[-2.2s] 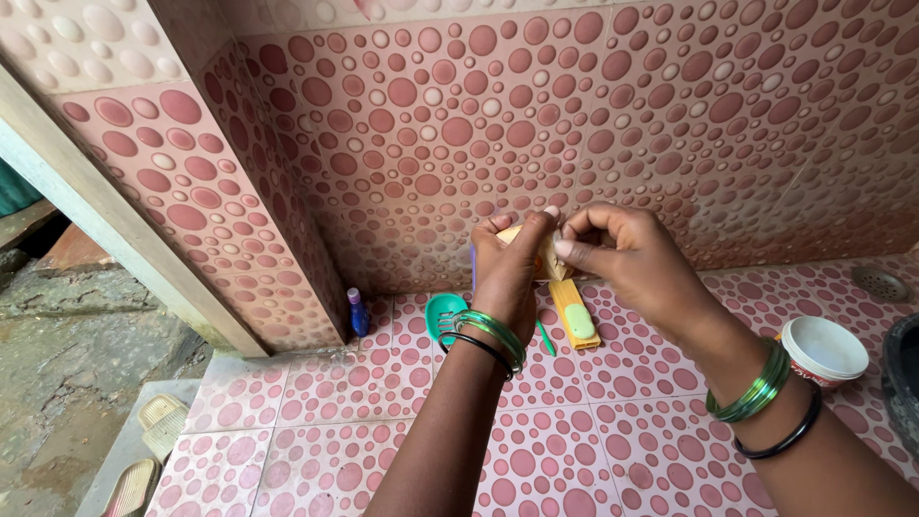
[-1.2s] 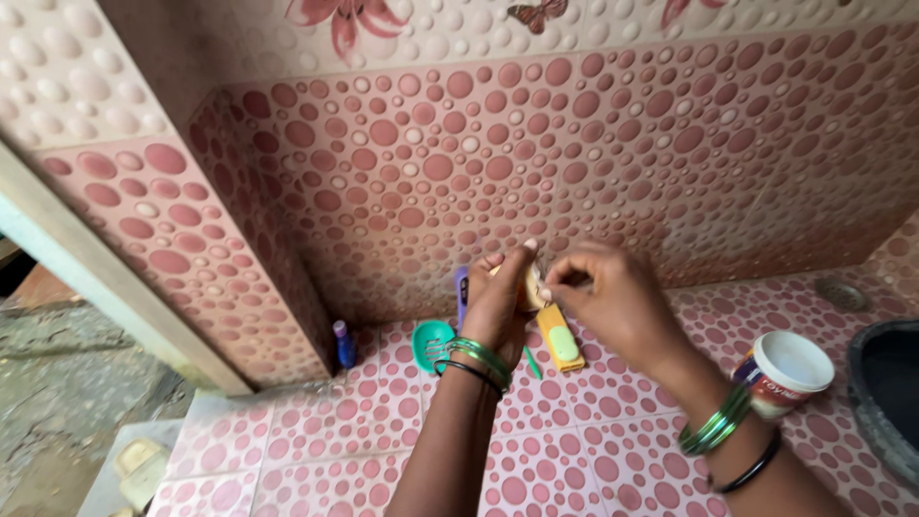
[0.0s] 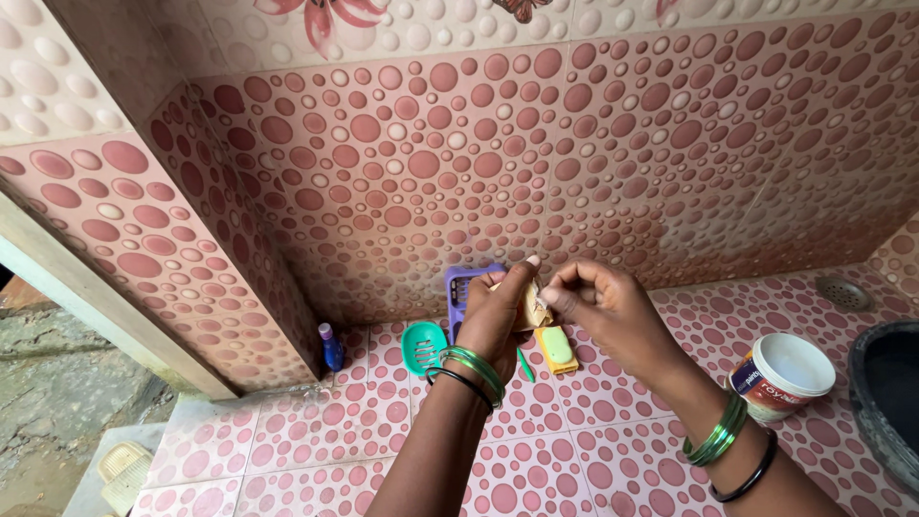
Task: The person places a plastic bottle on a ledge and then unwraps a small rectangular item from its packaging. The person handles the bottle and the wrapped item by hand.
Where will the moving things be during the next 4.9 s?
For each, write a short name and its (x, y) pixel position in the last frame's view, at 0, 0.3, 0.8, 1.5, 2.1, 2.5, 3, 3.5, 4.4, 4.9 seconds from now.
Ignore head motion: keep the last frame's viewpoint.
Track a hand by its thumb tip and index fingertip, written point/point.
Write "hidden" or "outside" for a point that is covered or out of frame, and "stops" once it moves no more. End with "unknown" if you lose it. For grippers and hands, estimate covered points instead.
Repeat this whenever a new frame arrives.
left hand: (530, 262)/(512, 275) (531, 260)/(511, 270) (535, 257)/(510, 267) (537, 258)/(507, 266) (535, 259)/(505, 262) (520, 252)/(499, 263) (527, 253)/(508, 264) (523, 252)/(507, 263) (522, 252)/(512, 259) (514, 257)/(537, 267)
right hand: (548, 298)/(547, 298) (543, 302)/(546, 306) (545, 295)/(545, 296) (549, 284)/(547, 285) (553, 282)/(550, 283) (543, 304)/(543, 294) (551, 297)/(549, 292) (559, 288)/(555, 286) (564, 271)/(562, 276) (568, 265)/(565, 268)

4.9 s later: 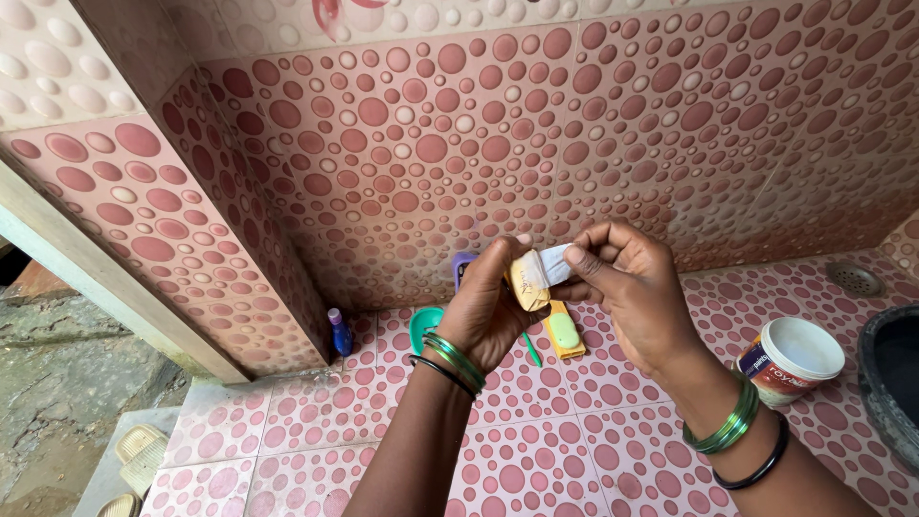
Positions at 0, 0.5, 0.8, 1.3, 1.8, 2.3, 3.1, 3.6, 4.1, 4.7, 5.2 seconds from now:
soap bar in yellow wrapper: (527, 281) (508, 280) (510, 280) (509, 281) (510, 281) (510, 280) (522, 288) (522, 289) stops
small white scrap of wrapper: (557, 263) (577, 250) (561, 249) (559, 245) (369, 288) (368, 316) (367, 365) stops
left hand: (521, 242)/(544, 251) (485, 235)/(510, 247) (494, 241)/(510, 251) (504, 242)/(509, 255) (477, 249)/(502, 242) (497, 243)/(508, 247) (515, 240)/(527, 257) (517, 242)/(531, 263) (518, 240)/(533, 267) (504, 229)/(534, 270) (509, 232)/(533, 291)
right hand: (575, 250)/(572, 253) (593, 242)/(594, 232) (589, 251)/(577, 239) (573, 256)/(573, 246) (419, 276)/(408, 261) (520, 244)/(513, 233) (544, 298)/(531, 269) (537, 298)/(534, 282) (542, 304)/(532, 274) (539, 306)/(525, 281) (537, 301)/(534, 286)

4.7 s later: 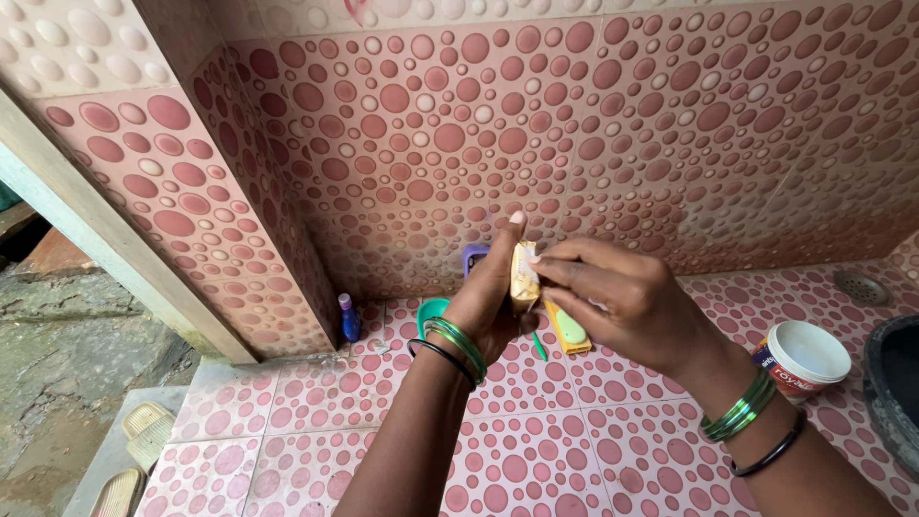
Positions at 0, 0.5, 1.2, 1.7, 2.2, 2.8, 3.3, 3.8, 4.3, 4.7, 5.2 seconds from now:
soap bar in yellow wrapper: (524, 274) (526, 279) (524, 279) (531, 270) (530, 249) (528, 246) (529, 247) (530, 251) (526, 253) (520, 250) (520, 246)
left hand: (517, 217)/(545, 259) (522, 221)/(543, 281) (519, 221)/(548, 278) (520, 246)/(538, 256) (503, 211)/(510, 223) (515, 217)/(493, 241) (525, 224)/(495, 244) (524, 227)/(495, 247) (521, 233)/(493, 249) (514, 229)/(492, 248) (516, 228)/(495, 247)
right hand: (549, 293)/(537, 268) (549, 287)/(546, 273) (547, 294)/(540, 267) (547, 295)/(557, 247) (536, 270)/(569, 259) (534, 263)/(553, 227) (540, 259)/(553, 234) (540, 259)/(557, 245) (535, 260)/(557, 249) (542, 253)/(555, 250) (540, 249)/(558, 251)

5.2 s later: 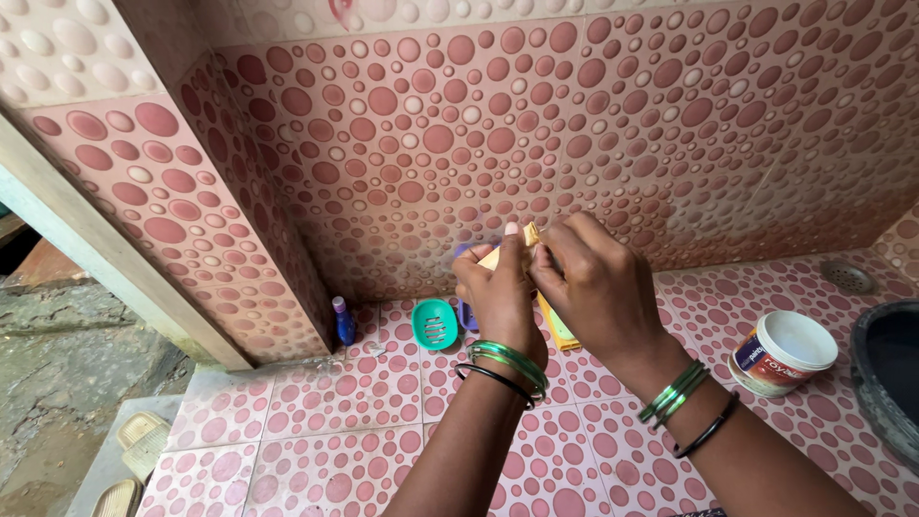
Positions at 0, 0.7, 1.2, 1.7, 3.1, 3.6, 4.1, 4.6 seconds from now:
soap bar in yellow wrapper: (515, 248) (521, 250) (528, 248) (524, 256) (513, 263) stops
left hand: (511, 230)/(490, 249) (518, 233)/(492, 247) (524, 232)/(500, 245) (522, 237)/(500, 255) (508, 246)/(489, 254) (497, 243)/(483, 253) (499, 247)/(498, 258) (502, 249)/(497, 264)
right hand: (536, 251)/(555, 253) (539, 253)/(557, 250) (549, 250)/(559, 241) (540, 262)/(548, 245) (535, 265)/(546, 254) (546, 266)/(537, 250) (535, 282)/(535, 252) (538, 285)/(533, 256)

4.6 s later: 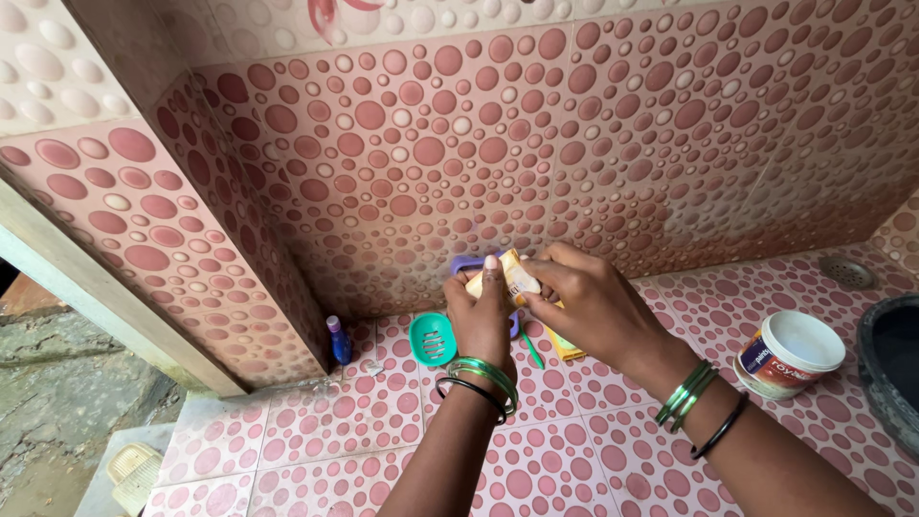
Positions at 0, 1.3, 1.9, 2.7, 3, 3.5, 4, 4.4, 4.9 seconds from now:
soap bar in yellow wrapper: (505, 280) (503, 278) (503, 282) (505, 294) (505, 293) (504, 293) (508, 300) stops
left hand: (490, 260)/(486, 275) (494, 258)/(486, 269) (494, 258)/(483, 271) (481, 249)/(500, 264) (480, 242)/(502, 260) (489, 252)/(504, 267) (503, 257)/(503, 288) stops
right hand: (527, 296)/(520, 268) (530, 277)/(530, 266) (527, 280)/(533, 274) (527, 290)/(514, 271) (529, 311)/(511, 274) (523, 302)/(531, 294) (528, 313)/(545, 309) (540, 313)/(533, 297) (531, 309)/(549, 307)

